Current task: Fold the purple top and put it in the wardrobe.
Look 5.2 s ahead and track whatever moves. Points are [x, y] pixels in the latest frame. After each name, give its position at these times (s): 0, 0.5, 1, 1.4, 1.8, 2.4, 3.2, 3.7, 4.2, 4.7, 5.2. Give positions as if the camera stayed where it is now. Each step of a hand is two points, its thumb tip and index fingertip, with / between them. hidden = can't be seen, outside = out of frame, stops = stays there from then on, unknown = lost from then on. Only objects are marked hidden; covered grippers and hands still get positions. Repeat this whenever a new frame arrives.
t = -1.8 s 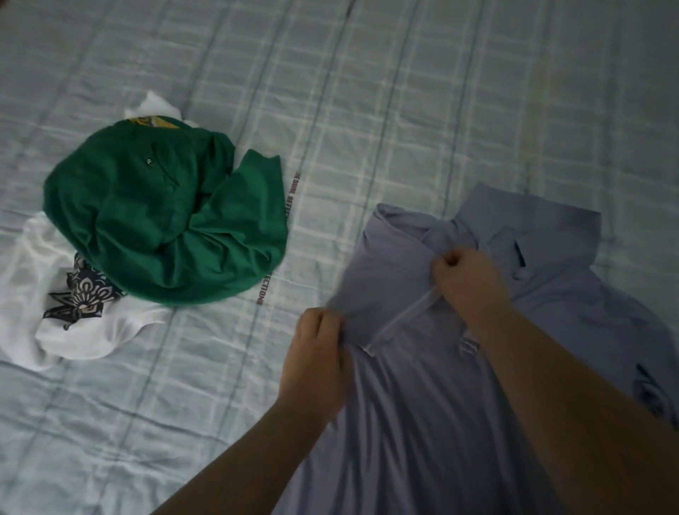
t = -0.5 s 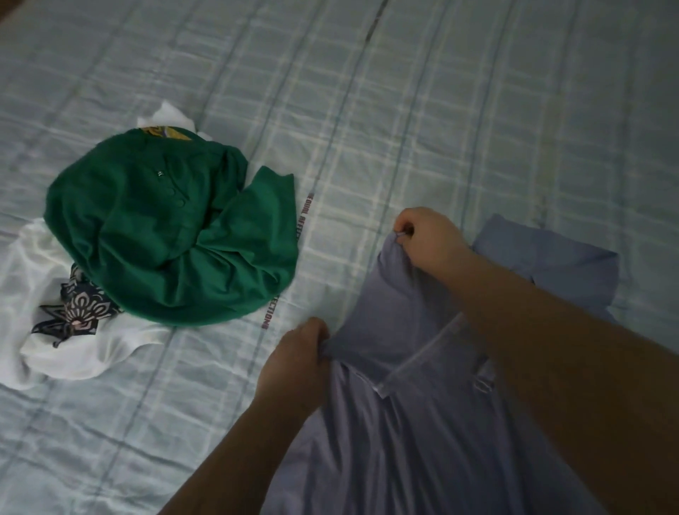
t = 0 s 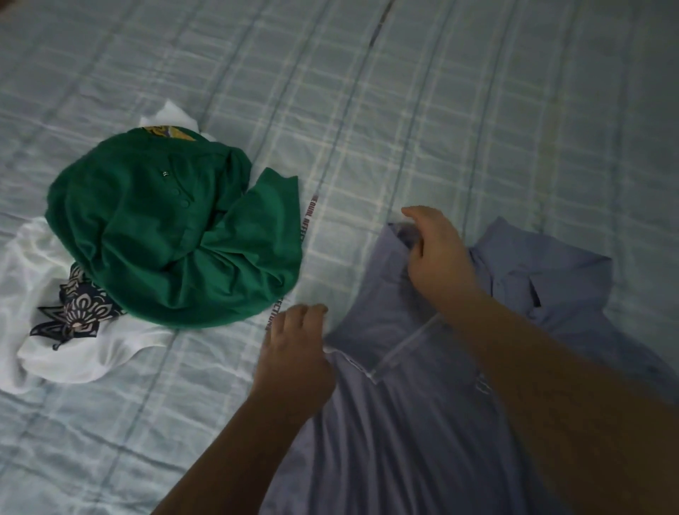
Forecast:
purple polo top: [456, 414] [497, 418] [499, 400] [509, 410] [500, 422] [507, 425] [505, 451] [539, 503] [553, 498] outside outside
left hand: [317, 359]/[322, 308] [422, 313]/[412, 276] [539, 232]/[496, 218] [492, 236]/[492, 220] [457, 279]/[484, 261] [453, 274]/[483, 259] [503, 330]/[482, 289] outside outside outside outside
right hand: [421, 244]/[410, 217] [441, 294]/[452, 260] [599, 253]/[616, 264] [604, 271]/[620, 280] [597, 288]/[615, 302] [623, 324]/[599, 300] [582, 368]/[590, 336] [669, 476]/[678, 493] outside outside outside

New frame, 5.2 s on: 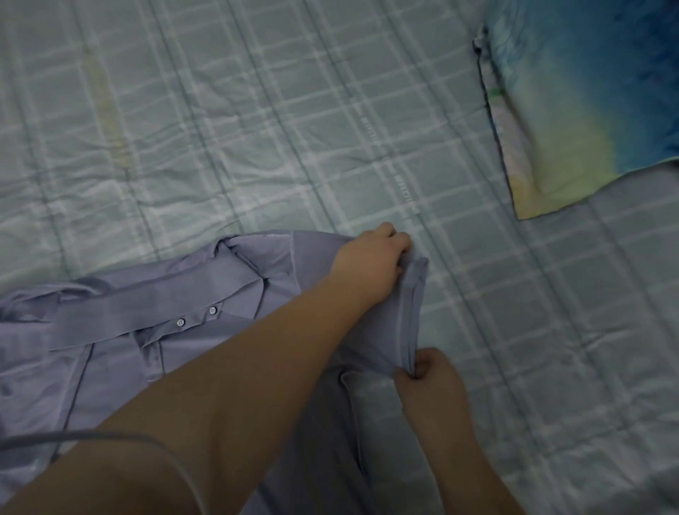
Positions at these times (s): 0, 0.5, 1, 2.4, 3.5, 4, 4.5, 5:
purple polo top: [276, 467] [229, 459] [183, 464] outside outside outside outside [154, 402]
left hand: [401, 262]/[401, 251] [363, 248]/[366, 248] [198, 332]/[219, 320] [159, 510]/[157, 453] outside outside outside outside
right hand: [399, 369]/[407, 371] [381, 366]/[386, 370] [299, 438]/[286, 417] [312, 470]/[316, 415] outside outside [335, 477]/[342, 428] [271, 224]/[299, 226]

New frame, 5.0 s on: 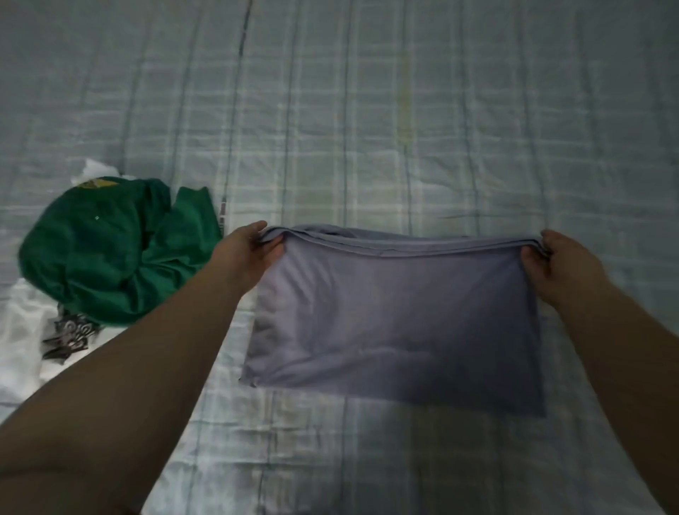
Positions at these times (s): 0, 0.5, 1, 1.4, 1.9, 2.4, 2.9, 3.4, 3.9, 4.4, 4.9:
purple polo top: [398, 319] [394, 308] [387, 311] [380, 305] [390, 303] [387, 297] [402, 296] [395, 310] [310, 306] [302, 304] [308, 303]
left hand: [266, 230]/[270, 227] [288, 242]/[282, 212] [357, 256]/[356, 229] [316, 304]/[311, 270] [313, 327]/[305, 295] [505, 263]/[499, 258] [507, 250]/[497, 240] [453, 202]/[443, 215] [258, 232]/[261, 243] [266, 246]/[256, 231] [297, 253]/[301, 223]
right hand: [535, 233]/[537, 242] [505, 244]/[517, 223] [399, 259]/[402, 230] [360, 301]/[359, 270] [361, 319]/[360, 291] [529, 382]/[546, 374] [515, 384]/[528, 390] [443, 373]/[456, 371] [245, 387]/[246, 366] [238, 392]/[239, 369] [337, 256]/[345, 232]

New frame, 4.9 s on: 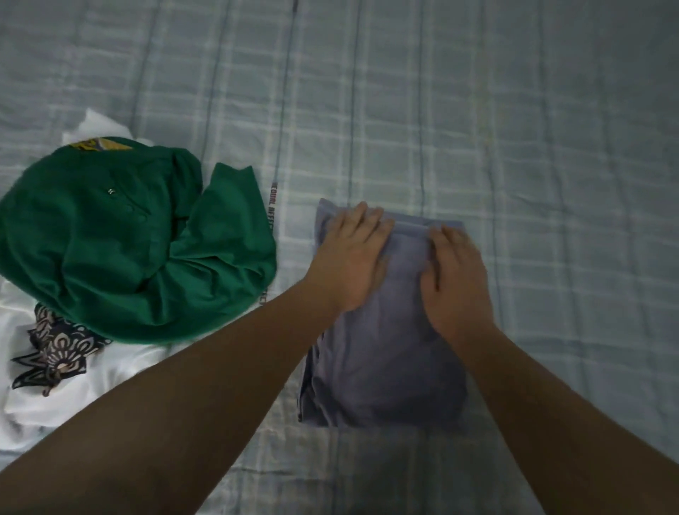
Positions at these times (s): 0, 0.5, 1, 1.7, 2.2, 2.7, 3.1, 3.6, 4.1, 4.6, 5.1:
purple polo top: [389, 319] [392, 324] [390, 313] [400, 330] [419, 441] [430, 405] [421, 379] [404, 375] [405, 374] [453, 427] hidden
left hand: [381, 258]/[385, 221] [379, 290]/[374, 252] [339, 389]/[339, 350] [331, 408]/[333, 383] outside [308, 411]/[334, 409] [337, 353]/[331, 328] [377, 399]/[366, 356] [342, 367]/[317, 378] [361, 440]/[355, 437] unknown
right hand: [430, 265]/[439, 237] [422, 292]/[435, 254] [426, 393]/[433, 352] [471, 412]/[464, 403] outside [526, 386]/[521, 376] [495, 326]/[485, 308] [443, 376]/[444, 335] [466, 351]/[490, 359] [542, 390]/[521, 382] unknown

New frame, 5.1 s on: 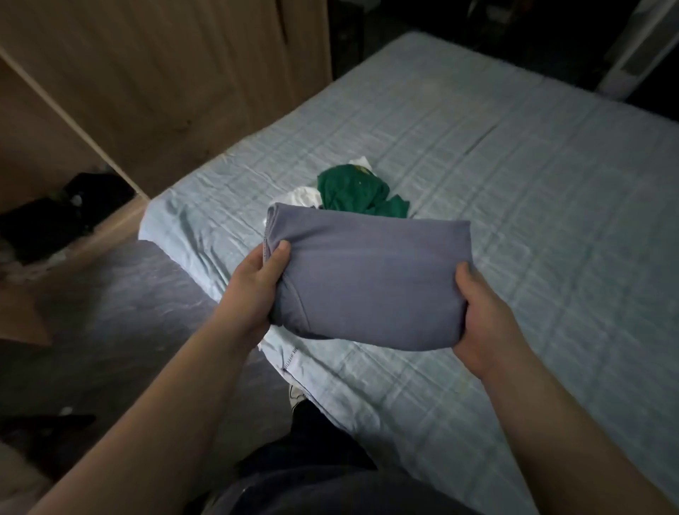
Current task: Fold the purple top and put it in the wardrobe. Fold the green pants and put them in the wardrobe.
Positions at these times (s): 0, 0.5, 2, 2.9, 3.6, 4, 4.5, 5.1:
purple polo top: [369, 278] outside outside outside outside outside outside hidden
left hand: [288, 243]/[300, 243] outside outside outside outside outside outside [86, 133]/[110, 110]
right hand: [455, 262]/[434, 254] [92, 185]/[87, 190] outside outside outside outside outside [89, 162]/[115, 145]

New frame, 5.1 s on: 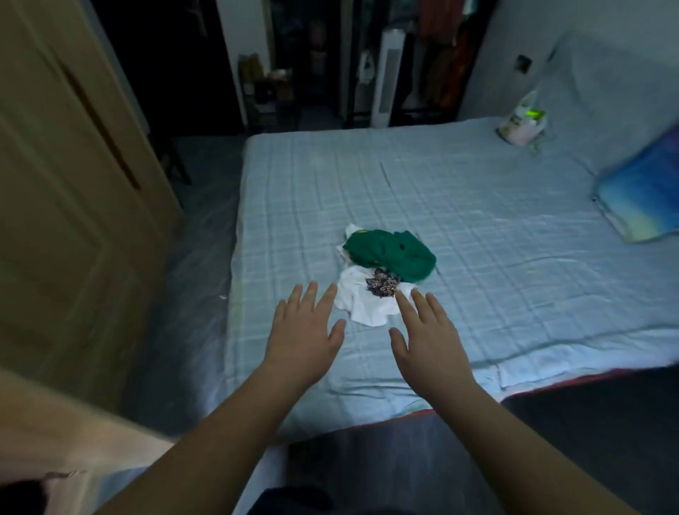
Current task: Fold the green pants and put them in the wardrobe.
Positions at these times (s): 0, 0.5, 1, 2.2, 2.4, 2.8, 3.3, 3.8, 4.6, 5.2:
green pants: [390, 254] [390, 254] [390, 254] [387, 223] [391, 221] [412, 221] [485, 201] [574, 179] [572, 181] [566, 93]
left hand: [341, 318]/[330, 281] [373, 259]/[363, 238] [373, 234]/[363, 223] [380, 216]/[377, 203] [381, 214]/[385, 197] [406, 203]/[417, 178] [486, 207]/[479, 167] [504, 193]/[479, 148] [519, 123]/[523, 105] outside
right hand: [394, 330]/[403, 293] [411, 261]/[417, 241] [404, 239]/[407, 227] [407, 221]/[403, 211] [425, 212]/[420, 203] [424, 192]/[413, 196] [511, 115]/[500, 115] [602, 61]/[598, 52] outside outside

